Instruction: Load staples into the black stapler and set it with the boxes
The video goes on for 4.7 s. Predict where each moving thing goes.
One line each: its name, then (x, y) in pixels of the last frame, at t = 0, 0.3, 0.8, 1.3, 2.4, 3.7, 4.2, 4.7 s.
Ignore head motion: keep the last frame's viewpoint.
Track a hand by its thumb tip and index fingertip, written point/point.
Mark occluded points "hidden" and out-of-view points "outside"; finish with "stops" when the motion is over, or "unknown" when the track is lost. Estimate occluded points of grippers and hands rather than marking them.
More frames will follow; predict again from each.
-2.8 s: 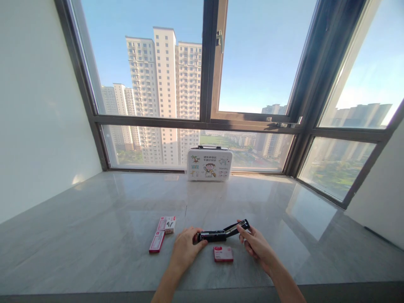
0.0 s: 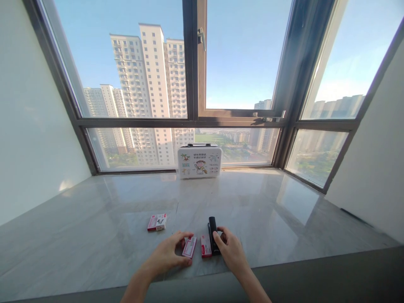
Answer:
black stapler: (213, 235) (215, 235) (214, 236) (213, 235) (215, 234) (266, 222) stops
pink staple box: (206, 246) (206, 246) (206, 246) (206, 246) (206, 252) (258, 233) (260, 236) (260, 236)
pink staple box: (189, 247) (197, 240) (206, 243) (206, 243) (207, 247) (260, 229) (260, 232) (260, 232)
pink staple box: (152, 222) (152, 222) (152, 222) (166, 252) (207, 239) (261, 225) stops
small white printed box: (162, 221) (162, 221) (162, 221) (162, 221) (162, 221) (253, 215) stops
left hand: (191, 261)/(193, 237) (200, 251)/(198, 230) (171, 223)/(174, 214) (167, 258)/(167, 243) (163, 217)/(162, 227) (256, 208)/(257, 227) (190, 209)/(194, 211) (189, 222)/(186, 212)
right hand: (216, 232)/(216, 231) (217, 232)/(216, 231) (217, 232)/(218, 227) (215, 232)/(216, 228) (210, 258)/(220, 228) (267, 241)/(262, 228) (258, 262)/(263, 266) (209, 233)/(211, 218)

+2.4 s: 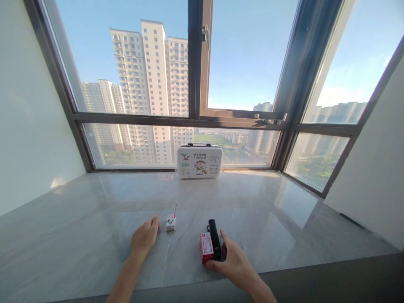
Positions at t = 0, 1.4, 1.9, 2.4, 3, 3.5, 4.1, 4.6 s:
black stapler: (215, 239) (268, 227) stops
pink staple box: (208, 259) (260, 238) stops
pink staple box: (207, 252) (261, 234) (262, 237) stops
pink staple box: (206, 243) (262, 230) stops
small white printed box: (170, 222) (254, 219) stops
left hand: (161, 219)/(159, 230) (258, 212)/(259, 232) (189, 211)/(193, 214) (188, 225)/(185, 214) (190, 226)/(186, 214) (190, 231)/(186, 218) unknown
right hand: (210, 265)/(221, 232) (269, 248)/(263, 233) (260, 269)/(265, 274) (209, 238)/(211, 221) (209, 238)/(212, 222) stops

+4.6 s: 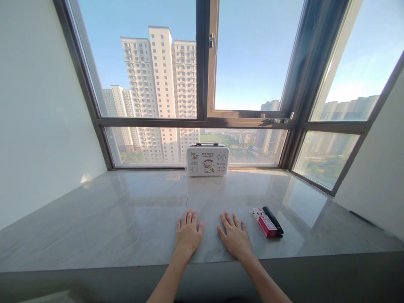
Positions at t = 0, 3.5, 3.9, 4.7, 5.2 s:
black stapler: (273, 221) (273, 221) (257, 221) (227, 221) (227, 222)
pink staple box: (266, 231) (266, 231) (266, 231) (216, 223) (225, 223)
pink staple box: (267, 227) (267, 227) (267, 227) (202, 220) (194, 212)
pink staple box: (268, 223) (268, 223) (268, 223) (203, 214) (186, 224)
small white printed box: (258, 213) (258, 213) (258, 213) (215, 211) (216, 206)
left hand: (201, 223)/(197, 212) outside (219, 228)/(215, 236) (208, 217)/(203, 213) (190, 224)/(185, 220)
right hand: (220, 227)/(222, 215) outside unknown

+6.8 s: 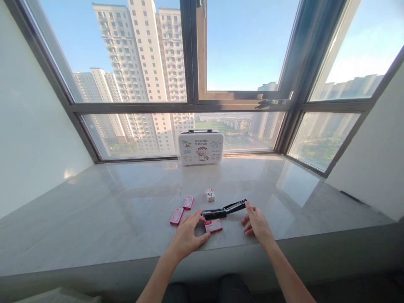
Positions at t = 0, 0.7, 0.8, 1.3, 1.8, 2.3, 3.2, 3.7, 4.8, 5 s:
black stapler: (224, 210) (223, 209) (223, 209) (226, 211) (224, 212) (224, 212) (207, 211) (219, 210) (237, 220) (234, 219)
pink staple box: (213, 226) (208, 227) (204, 229) (195, 237) (202, 245) (210, 240) (207, 239) (171, 229) hidden hidden
pink staple box: (188, 202) (188, 202) (188, 202) (188, 202) (188, 202) (188, 202) (188, 202) (188, 202) (201, 194) (198, 198)
left hand: (209, 235)/(208, 222) (206, 234)/(206, 222) (206, 234)/(206, 222) (206, 236)/(205, 223) (204, 230)/(199, 223) (205, 223)/(204, 232) (214, 230)/(213, 223) (179, 228)/(177, 223) (210, 205)/(207, 191) (213, 205)/(213, 195)
right hand: (243, 206)/(242, 212) (219, 212)/(218, 213) (212, 213)/(212, 215) (203, 216)/(203, 216) (216, 223)/(213, 222) (218, 219)/(226, 230) (203, 213)/(207, 207) (215, 209)/(218, 205) (234, 209)/(233, 211) (235, 211)/(234, 212)

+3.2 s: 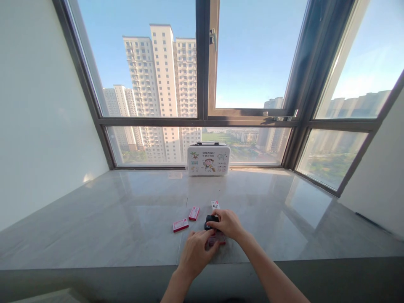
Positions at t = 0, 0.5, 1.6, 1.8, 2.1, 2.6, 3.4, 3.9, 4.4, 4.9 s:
black stapler: (213, 222) (224, 222) (242, 234) (240, 234) (213, 227) (190, 226) (195, 228) (195, 229) (193, 224) (178, 224)
pink staple box: (216, 240) (181, 235) hidden hidden hidden hidden hidden hidden (184, 230) hidden
pink staple box: (194, 213) (194, 213) (207, 205) (205, 208) (200, 213) (175, 213) (181, 211) (178, 212) (179, 212) (169, 212)
small white printed box: (215, 205) (215, 205) (217, 206) (217, 208) (207, 216) (182, 213) (190, 214) (190, 214) (187, 214) (174, 214)
left hand: (219, 242)/(219, 235) (185, 237)/(184, 232) (216, 216)/(213, 203) (219, 217)/(219, 207) (206, 223)/(207, 216) (184, 224)/(179, 211) (190, 221)/(187, 212) (185, 217)/(183, 215) (182, 219)/(185, 211) (170, 217)/(175, 212)
right hand: (210, 224)/(214, 218) (221, 221)/(224, 217) (240, 223)/(239, 225) (240, 224)/(239, 226) (213, 222)/(212, 222) (190, 220)/(192, 219) (196, 222)/(197, 222) (197, 223)/(197, 224) (194, 219)/(192, 221) (180, 224)/(176, 226)

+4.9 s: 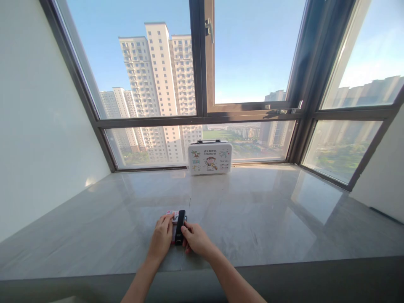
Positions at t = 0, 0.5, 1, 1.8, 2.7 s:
left hand: (172, 221)/(176, 215) (172, 220)/(176, 215) (175, 221)/(175, 216) (173, 221)/(174, 215) (219, 228)/(217, 215)
right hand: (181, 227)/(178, 230) (182, 227)/(178, 231) (182, 226)/(178, 231) (182, 228)/(178, 237) (230, 231)/(231, 216)

